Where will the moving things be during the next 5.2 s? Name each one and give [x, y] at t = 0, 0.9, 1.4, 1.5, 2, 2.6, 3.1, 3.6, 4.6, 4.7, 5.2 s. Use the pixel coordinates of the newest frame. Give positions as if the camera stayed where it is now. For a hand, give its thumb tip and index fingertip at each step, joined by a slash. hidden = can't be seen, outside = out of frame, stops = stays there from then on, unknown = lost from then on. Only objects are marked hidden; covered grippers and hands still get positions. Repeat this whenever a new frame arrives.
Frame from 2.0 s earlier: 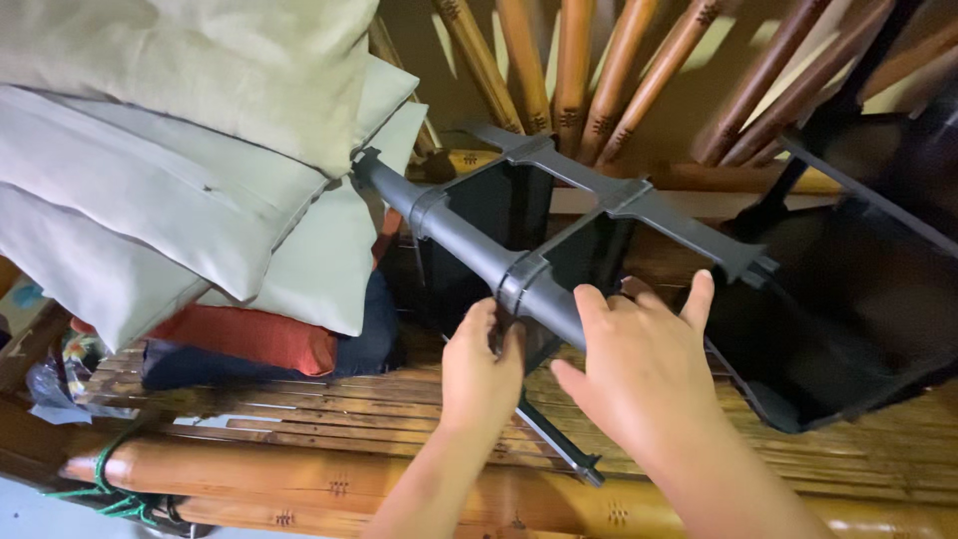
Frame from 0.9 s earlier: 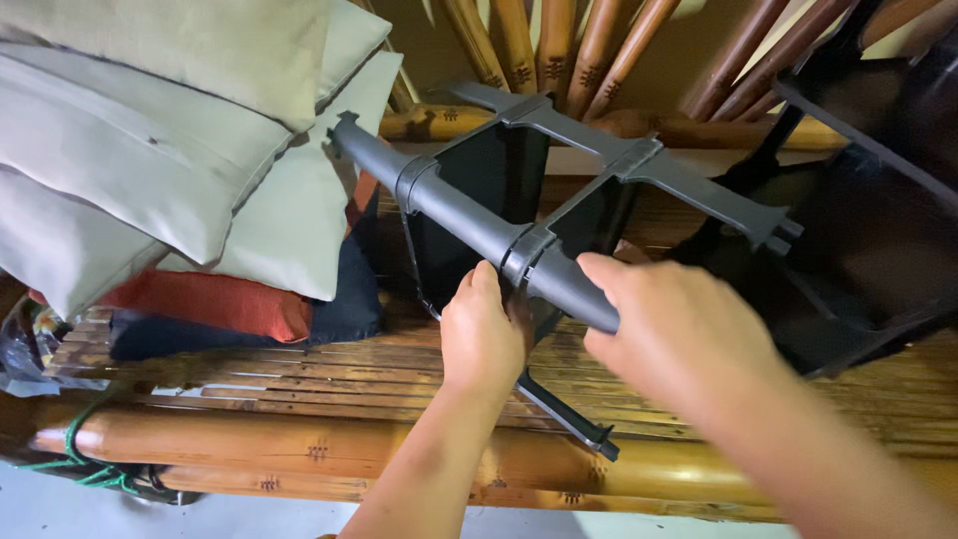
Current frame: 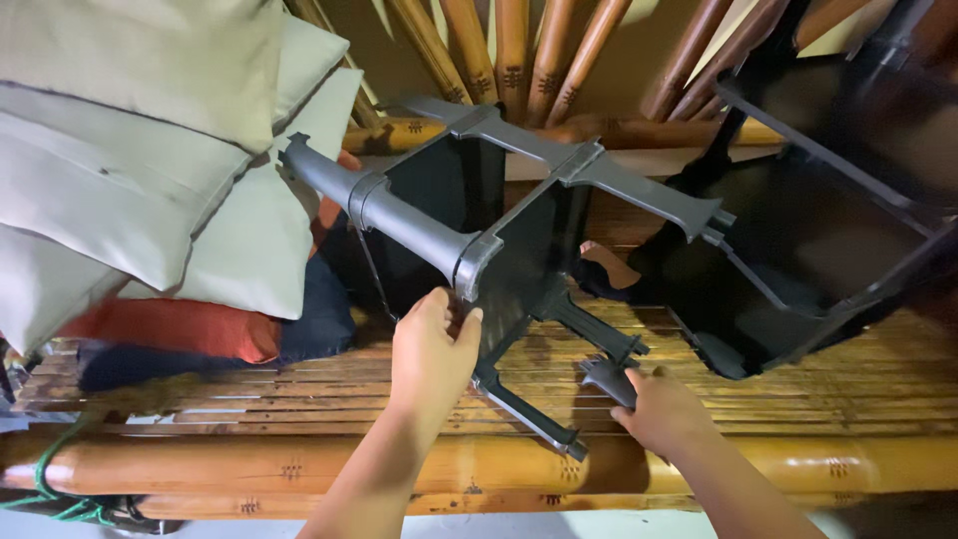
black plastic two-tier rack section: [472, 240] [463, 246] [480, 238] [481, 242] [483, 218] [472, 221] [520, 183] [517, 185] [503, 194] [489, 196] [502, 197]
curved black plastic rack leg: [626, 389] [628, 445] [614, 436] [614, 438] [672, 395] [745, 433] stops
curved black plastic rack leg: [531, 416] [493, 446] [513, 428] [515, 428] [521, 406] [511, 419] [623, 354] [619, 356] [562, 396] [584, 445] [673, 381]
flat black plastic rack leg: [594, 328] [593, 367] [599, 356] [601, 359] [598, 334] [588, 362] hidden hidden hidden [536, 384] [564, 406]
flat black plastic rack leg: [654, 195] [644, 238] [643, 231] [643, 229] [651, 201] [675, 179] [716, 168] [683, 199] [703, 225] [684, 223] [691, 241]
left hand: [477, 312]/[461, 315] [433, 331]/[440, 312] [435, 324]/[443, 299] [444, 320]/[443, 293] [459, 314]/[456, 309] [473, 275]/[460, 276] [483, 328]/[501, 269] [452, 296]/[467, 220] [424, 251]/[437, 267] [409, 246]/[422, 263] [424, 238]/[439, 255]
right hand: [617, 417]/[632, 370] [745, 274]/[679, 288] [601, 455]/[595, 395] [605, 465]/[601, 425] [679, 408]/[682, 387] [510, 441]/[502, 414] [591, 379]/[564, 327] [589, 370]/[555, 321] [549, 439]/[554, 418] [586, 476]/[566, 448] [673, 402]/[661, 373]

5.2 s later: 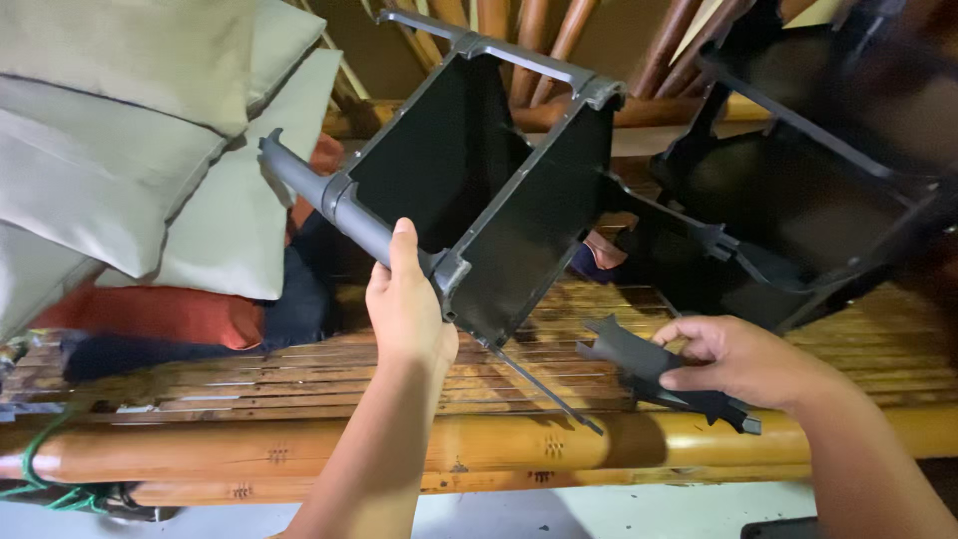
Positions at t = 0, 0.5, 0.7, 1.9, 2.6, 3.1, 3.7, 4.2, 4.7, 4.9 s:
black plastic two-tier rack section: [479, 180] [483, 183] [475, 182] [465, 186] [470, 179] [453, 179] [466, 175] [468, 174] [448, 178] [445, 177]
curved black plastic rack leg: [651, 361] [674, 390] [653, 389] stops
flat black plastic rack leg: [546, 389] [560, 389] [549, 380] [530, 342] [538, 328] [593, 327] [648, 361] [644, 353] [708, 376] [708, 376]
flat black plastic rack leg: [671, 219] [647, 232] [627, 226] [626, 270] [608, 268] [592, 262] [601, 265] [602, 267] [591, 327] [585, 323]
left hand: [400, 224]/[417, 241] [424, 220]/[440, 230] [445, 219]/[455, 233] [468, 334]/[481, 233] [508, 346]/[504, 268] [487, 338]/[486, 263] [497, 327]/[499, 250] [503, 325]/[506, 236] [499, 331]/[493, 239] [483, 335]/[476, 236]
right hand: [658, 382]/[647, 354] [673, 383]/[657, 368] [654, 349]/[646, 340] [531, 346]/[560, 318] [570, 354]/[584, 311] [601, 352]/[627, 313] [640, 387]/[644, 342] [632, 382]/[638, 324] [591, 352]/[605, 291] [590, 348]/[604, 319]

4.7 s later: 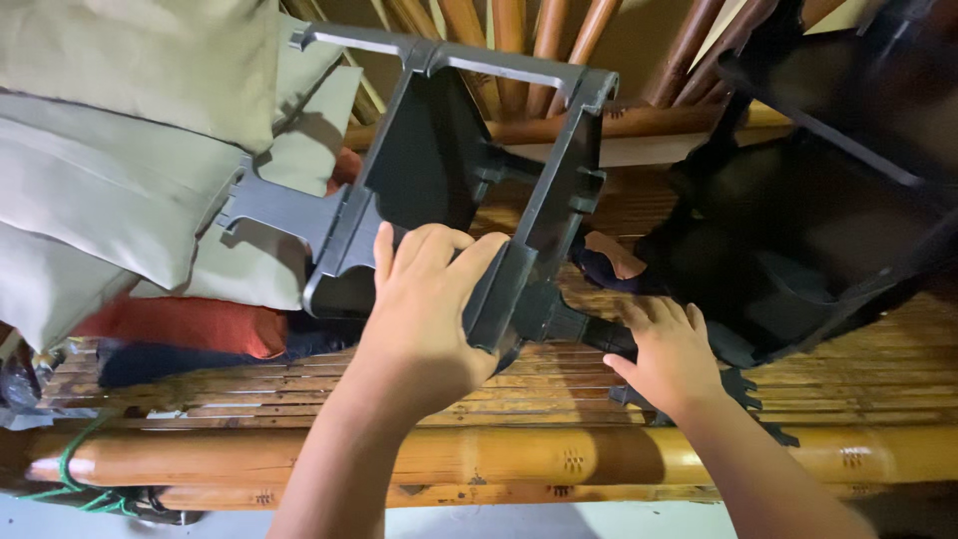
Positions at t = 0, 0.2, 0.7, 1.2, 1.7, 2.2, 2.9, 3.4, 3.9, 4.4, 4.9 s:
black plastic two-tier rack section: [464, 187] [461, 186] [461, 210] [447, 220] [461, 209] [462, 208] [465, 219] [477, 217] stops
curved black plastic rack leg: [756, 427] [756, 427] [756, 427] [756, 427] [756, 427] [756, 427] [756, 427] [691, 390] [676, 391] [891, 376] outside
curved black plastic rack leg: [669, 396] [669, 396] [669, 396] [669, 396] [669, 396] [669, 396] [669, 396] [671, 379] [660, 379] [780, 345] outside
flat black plastic rack leg: [730, 386] [730, 386] [730, 386] [730, 386] [730, 386] [730, 386] [730, 386] [681, 366] [666, 364] [931, 352] outside
flat black plastic rack leg: [606, 334] [600, 329] [577, 353] [580, 357] [572, 361] [563, 369] [681, 354] [669, 356] [649, 353] [761, 308] outside
left hand: [513, 335]/[507, 246] [497, 339]/[490, 243] [446, 276]/[444, 199] [567, 376]/[543, 370] [509, 331]/[503, 337] [495, 335]/[487, 345] [498, 348]/[491, 355] [527, 348]/[522, 357] [610, 380]/[616, 381] [730, 359]/[709, 329] outside/[914, 440]
right hand: [607, 358]/[620, 297] [606, 354]/[620, 326] [580, 376]/[573, 329] [567, 388]/[575, 348] [575, 386]/[553, 342] [572, 400]/[555, 367] [683, 391]/[691, 341] [669, 410]/[671, 338] [643, 408]/[642, 378] [719, 359]/[735, 319] [906, 470]/[925, 430]

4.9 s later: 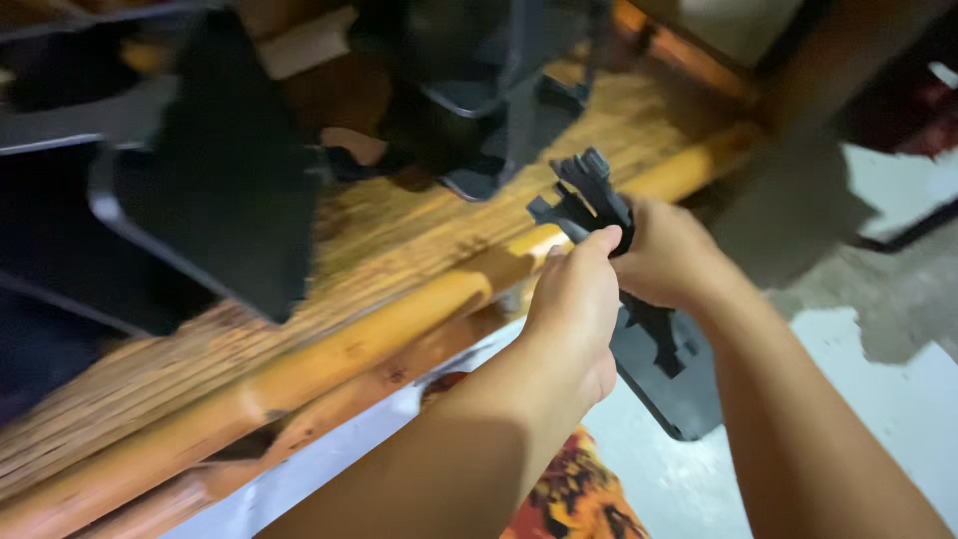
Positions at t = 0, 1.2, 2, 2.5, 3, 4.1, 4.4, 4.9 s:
black plastic two-tier rack section: [150, 195] [150, 195] [150, 195] [150, 195] [150, 195] [188, 214] [197, 198] [97, 202]
curved black plastic rack leg: [614, 269] hidden hidden [632, 395] hidden hidden hidden hidden
curved black plastic rack leg: [606, 255] hidden hidden [629, 390] hidden hidden hidden hidden
flat black plastic rack leg: [614, 232] hidden hidden [641, 399] hidden hidden hidden hidden
flat black plastic rack leg: [617, 220] hidden hidden [638, 393] hidden hidden hidden hidden
left hand: [614, 229]/[586, 240] [667, 319]/[641, 326] [645, 337]/[606, 329] [624, 284]/[582, 222] [238, 270]/[158, 188] [155, 319]/[170, 265] [24, 296]/[35, 258] [57, 330]/outside
right hand: [596, 266]/[607, 224] [587, 389]/[606, 367] [592, 381]/[620, 351] [600, 292]/[621, 222] [354, 272]/[352, 124] [117, 211]/[157, 201] [176, 222]/[188, 203] [131, 320]/[59, 225]

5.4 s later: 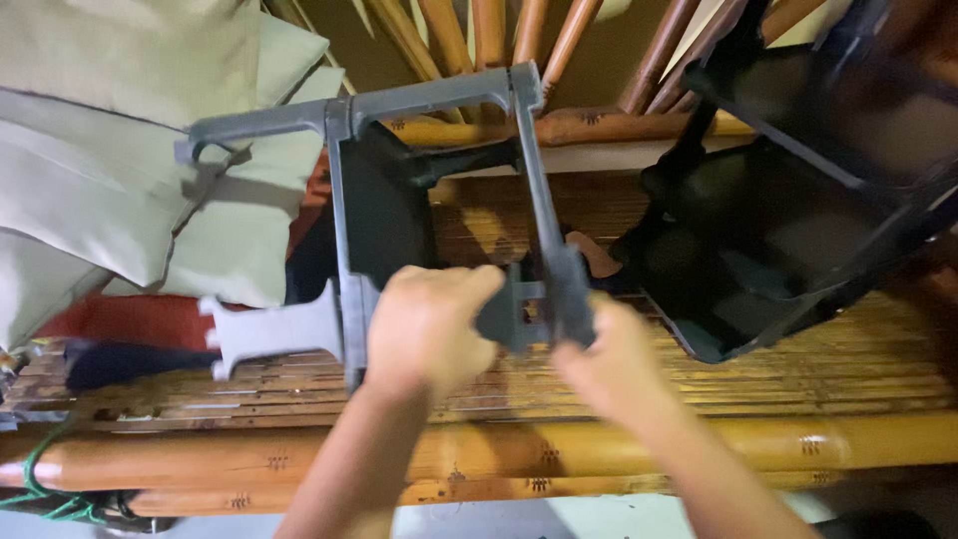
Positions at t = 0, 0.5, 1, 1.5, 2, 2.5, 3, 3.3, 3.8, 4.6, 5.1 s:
black plastic two-tier rack section: [434, 225] [471, 249] [469, 262] [480, 259] [470, 258] [465, 263] [449, 258] [450, 252] [482, 260] [499, 245] [469, 268]
left hand: [483, 328]/[492, 296] [506, 366]/[510, 344] [507, 404]/[504, 380] [516, 368]/[495, 312] [463, 262]/[490, 257] [461, 268]/[483, 261] [379, 234]/[407, 286] [389, 230]/[404, 283] [436, 264]/[440, 320] [456, 314]/[462, 323] [437, 349]/[449, 362]
right hand: [548, 346]/[551, 336] [574, 344]/[556, 308] [551, 293]/[551, 286] [544, 330]/[545, 310] [532, 329]/[534, 322] [534, 339]/[533, 337] [514, 349]/[524, 348] [512, 355]/[517, 353] [554, 281]/[553, 300] [565, 321]/[568, 318] [535, 380]/[551, 380]

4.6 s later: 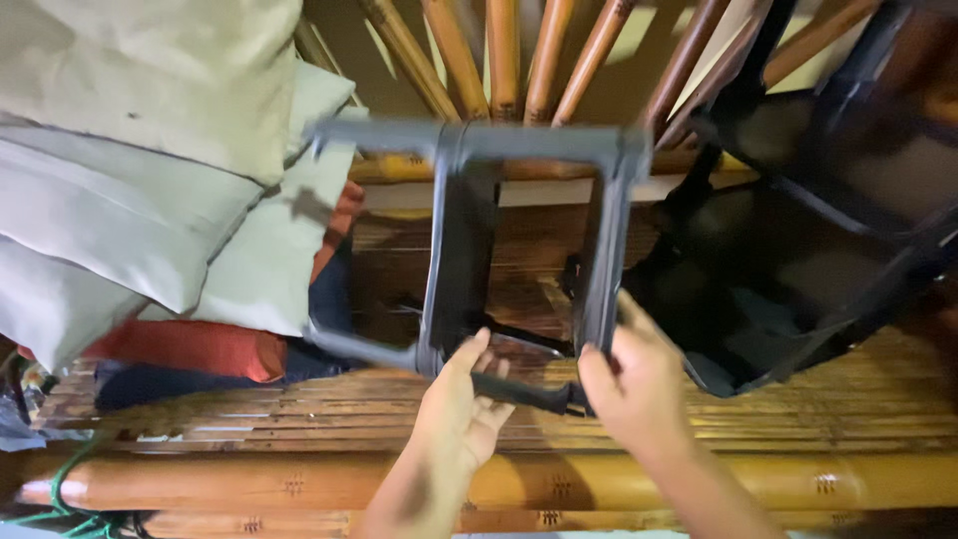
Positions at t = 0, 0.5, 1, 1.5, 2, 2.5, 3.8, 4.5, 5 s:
black plastic two-tier rack section: [516, 269] [481, 290] [466, 293] [460, 292] [454, 295] [461, 297] [458, 296] [491, 295] [497, 293]
left hand: [480, 337]/[485, 346] [458, 370]/[469, 384] [466, 306]/[480, 299] [425, 282]/[451, 320] [421, 293]/[445, 333] [453, 294]/[450, 330] [444, 291]/[442, 325] [471, 315]/[467, 357] [483, 365]/[483, 375]
right hand: [589, 348]/[591, 345] [556, 404]/[571, 405] [507, 370]/[524, 318] [515, 390]/[512, 343] [510, 396]/[504, 351] [512, 395]/[508, 350] [553, 376]/[558, 367] [588, 305]/[602, 318] [560, 353]/[580, 358]

